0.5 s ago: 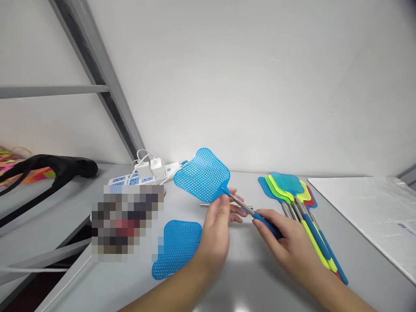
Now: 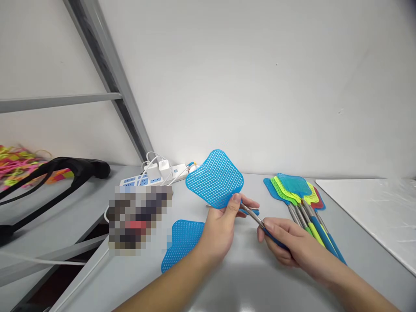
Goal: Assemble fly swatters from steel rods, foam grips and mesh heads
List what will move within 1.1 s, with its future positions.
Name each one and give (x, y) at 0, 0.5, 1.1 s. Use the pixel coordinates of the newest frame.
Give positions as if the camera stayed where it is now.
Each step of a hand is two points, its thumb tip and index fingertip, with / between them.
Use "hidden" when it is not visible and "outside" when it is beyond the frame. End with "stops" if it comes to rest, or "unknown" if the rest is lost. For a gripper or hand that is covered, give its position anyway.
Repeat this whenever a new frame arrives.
blue fly swatter with telescopic steel rod: (239, 201) (224, 193) (220, 182)
left hand: (241, 197)/(255, 207) (212, 176)/(223, 183) (159, 164)/(168, 166)
right hand: (264, 221)/(260, 243) (259, 227)/(275, 251) (303, 202)/(307, 210)

